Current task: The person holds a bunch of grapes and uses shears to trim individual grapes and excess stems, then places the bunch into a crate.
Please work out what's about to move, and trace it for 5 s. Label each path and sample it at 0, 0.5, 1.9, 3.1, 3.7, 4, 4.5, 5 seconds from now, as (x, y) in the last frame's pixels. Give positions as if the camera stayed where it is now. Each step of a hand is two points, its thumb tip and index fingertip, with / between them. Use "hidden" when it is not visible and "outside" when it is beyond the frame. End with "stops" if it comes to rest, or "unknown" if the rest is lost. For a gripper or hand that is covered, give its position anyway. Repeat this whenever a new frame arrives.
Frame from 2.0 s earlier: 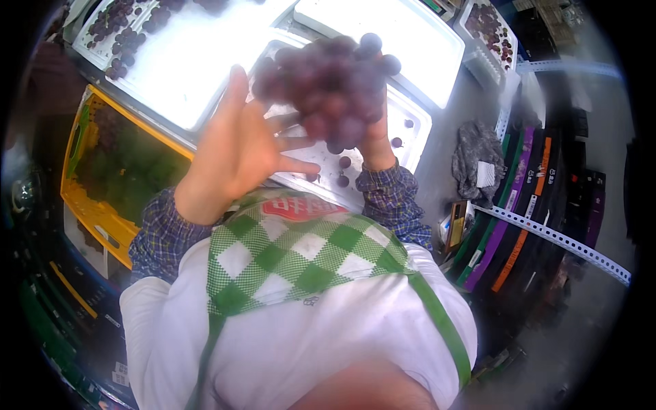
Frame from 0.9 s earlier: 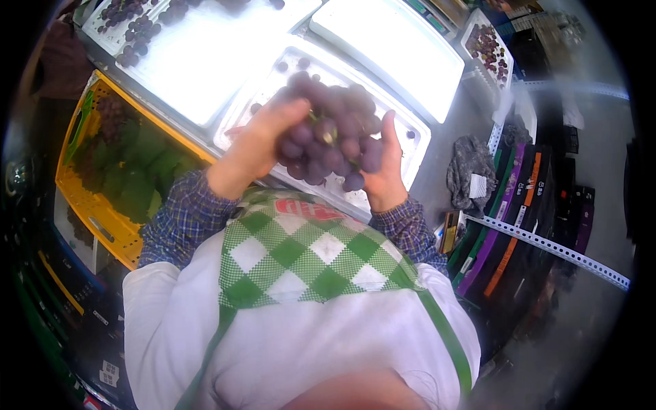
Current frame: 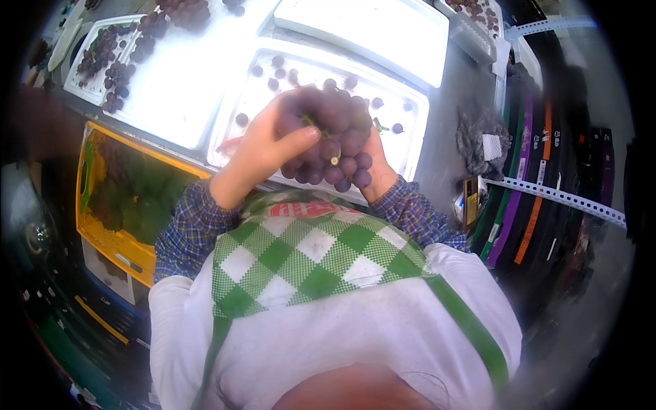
bunch of purple grapes: (328, 136) (327, 134) (341, 67) (333, 89) (362, 62) (360, 36) (370, 38) (369, 46)
red-handled shears: (244, 142) (244, 142) (290, 164) (329, 129) (345, 141) (331, 150) (325, 166) (326, 167)
left hand: (316, 127)/(325, 104) (318, 146)/(313, 90) (259, 172)/(296, 175) (303, 130)/(358, 129) (327, 164)/(366, 136) (305, 177)/(349, 151) (284, 186)/(341, 176) (288, 181)/(357, 178)
right hand: (366, 99)/(321, 97) (358, 96)/(315, 94) (376, 59)/(335, 44) (363, 44)/(329, 30) (420, 48)/(360, 14) (430, 49)/(367, 14) (422, 35)/(369, 9) (413, 50)/(378, 20)

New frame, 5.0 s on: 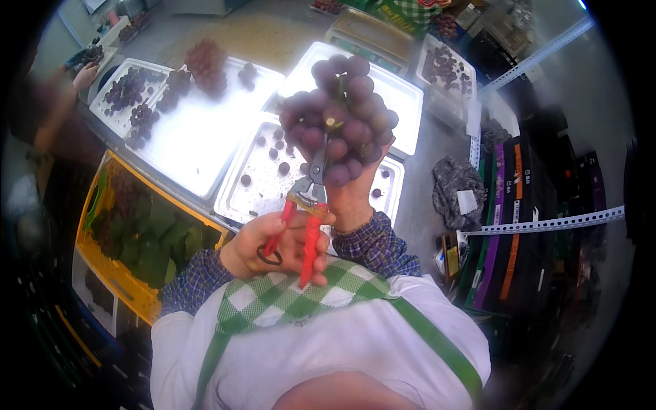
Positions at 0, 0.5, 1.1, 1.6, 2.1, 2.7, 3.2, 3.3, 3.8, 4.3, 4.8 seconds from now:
bunch of purple grapes: (339, 118) (334, 125) (336, 128) (345, 131) (343, 142) (347, 190) (368, 187) (368, 186) (346, 185) (343, 190) (332, 168)
red-handled shears: (305, 207) (305, 201) (307, 190) (306, 202) (281, 141) (332, 149) (236, 166) (243, 159) (269, 147) (264, 126) (245, 179)
left hand: (277, 216)/(331, 221) (292, 207)/(329, 220) (301, 192)/(316, 214) (299, 206)/(313, 229) (285, 178)/(286, 146) (300, 179)/(300, 153) (246, 186)/(243, 169) (251, 184)/(244, 171) (273, 176)/(274, 144) (279, 158)/(278, 132) (244, 205)/(251, 182)
right hand: (369, 117)/(346, 98) (390, 138)/(344, 110) (380, 143)/(341, 116) (390, 146)/(355, 121) (389, 149)/(350, 127) (383, 171)/(355, 164) (396, 177)/(372, 161) (392, 181)/(372, 163) (393, 173)/(345, 164) (383, 169)/(336, 156) (371, 158)/(324, 145)

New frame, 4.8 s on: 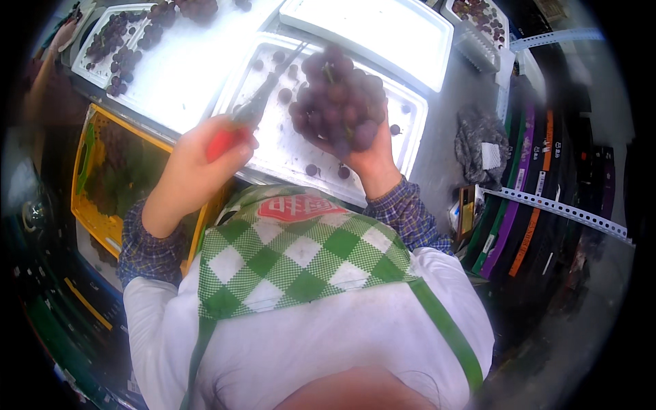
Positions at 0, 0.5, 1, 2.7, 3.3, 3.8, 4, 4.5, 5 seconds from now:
bunch of purple grapes: (338, 102) (329, 109) (331, 114) (338, 131) (350, 119) (357, 118) (362, 119) (366, 119) (360, 109)
red-handled shears: (244, 121) (269, 100) (324, 96) (262, 142) (268, 138) (281, 162) (285, 164) (292, 161) (285, 164)
left hand: (245, 149)/(251, 123) (267, 134)/(262, 91) (303, 119)/(305, 86) (255, 154)/(238, 149) (263, 139)/(249, 170) (267, 152)/(267, 189) (281, 148)/(275, 192) (286, 146)/(284, 191) (274, 147)/(285, 193)
right hand: (381, 93)/(329, 79) (374, 93)/(330, 84) (380, 95)/(335, 92) (392, 98)/(349, 100) (398, 96)/(356, 92) (410, 98)/(374, 90) (416, 102)/(384, 89) (420, 104)/(388, 91) (409, 95)/(373, 88)

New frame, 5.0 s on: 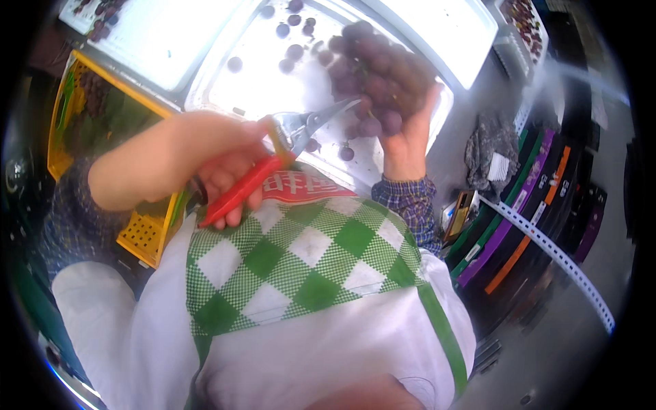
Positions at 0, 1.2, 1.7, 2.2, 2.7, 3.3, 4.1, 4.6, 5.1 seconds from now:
bunch of purple grapes: (379, 79) (368, 71) (364, 74) (366, 75) (363, 77) (368, 79) (376, 81) (371, 77) (367, 69)
red-handled shears: (275, 143) (317, 132) (312, 136) (312, 137) (312, 141) (312, 136) (290, 154) (320, 136) (337, 128)
left hand: (263, 121)/(269, 178) (303, 104)/(299, 157) (301, 111)/(298, 165) (299, 118)/(296, 169) (299, 119)/(295, 176) (301, 120)/(295, 163) (269, 169)/(270, 176) (310, 143)/(294, 164) (315, 162)/(313, 151)
right hand: (442, 81)/(400, 58) (432, 76)/(381, 57) (434, 82)/(378, 62) (434, 80)/(372, 59) (434, 81)/(372, 59) (439, 84)/(375, 58) (441, 87)/(377, 63) (431, 84)/(372, 56) (421, 74)/(372, 52)

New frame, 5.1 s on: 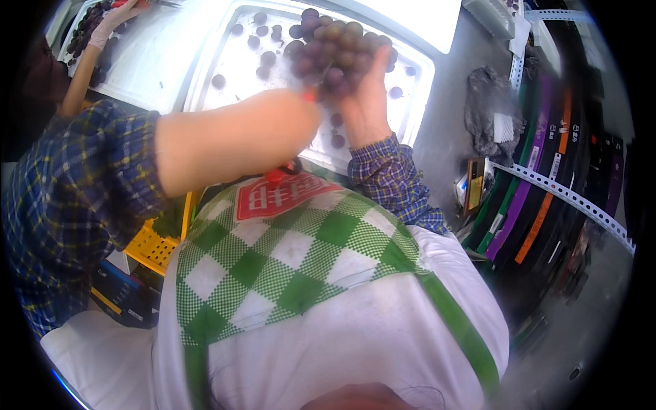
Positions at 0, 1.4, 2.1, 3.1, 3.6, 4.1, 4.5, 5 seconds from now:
red-handled shears: (308, 106) (295, 112) (297, 110) (288, 107) (291, 121) (297, 118) (293, 114) (245, 152)
left hand: (292, 141)/(290, 132) (283, 129)/(284, 140) (295, 115)/(284, 139) (291, 112)/(270, 133) (289, 104)/(281, 134) (306, 101)/(281, 132) (296, 127)/(269, 139) (229, 166)/(238, 171)
right hand: (389, 44)/(338, 37) (395, 47)/(350, 38) (397, 49)/(349, 43) (392, 47)/(347, 40) (400, 47)/(338, 41) (402, 49)/(350, 41) (404, 53)/(355, 41) (396, 50)/(347, 36)

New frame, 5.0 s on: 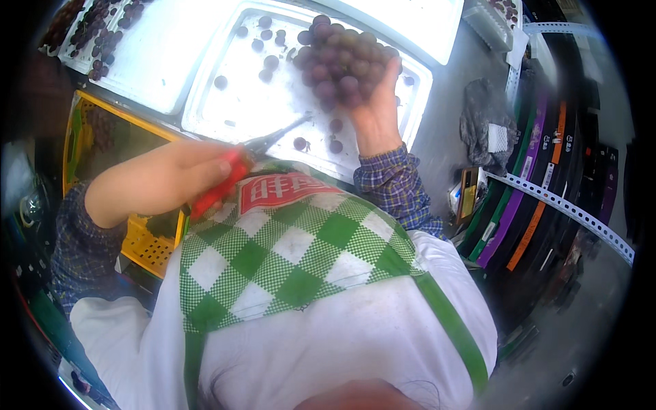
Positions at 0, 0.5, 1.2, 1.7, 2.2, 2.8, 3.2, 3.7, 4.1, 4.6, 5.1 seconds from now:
bunch of purple grapes: (344, 64) (345, 60) (349, 55) (348, 61) (355, 78) (345, 84) (334, 75) (329, 72) (315, 81) (291, 101) (274, 94)
red-handled shears: (246, 154) (224, 157) (221, 150) (229, 139) (229, 109) (229, 110) (223, 106) stops
left hand: (231, 166)/(238, 172) (226, 168)/(227, 154) (235, 163)/(237, 145) (238, 161)/(238, 135) (238, 133)/(231, 104) (246, 125)/(236, 92) (242, 98)/(250, 83) (244, 94)/(261, 82) (216, 56)/(225, 38) (272, 55)/(294, 77) (222, 68)/(255, 71)
right hand: (397, 59)/(349, 44) (391, 62)/(345, 40) (392, 49)/(344, 27) (371, 88)/(367, 16) (373, 104)/(370, 33) (394, 73)/(357, 33) (389, 54)/(338, 37) (389, 56)/(333, 35) (369, 46)/(317, 45) (301, 40)/(278, 69) (314, 64)/(308, 62)

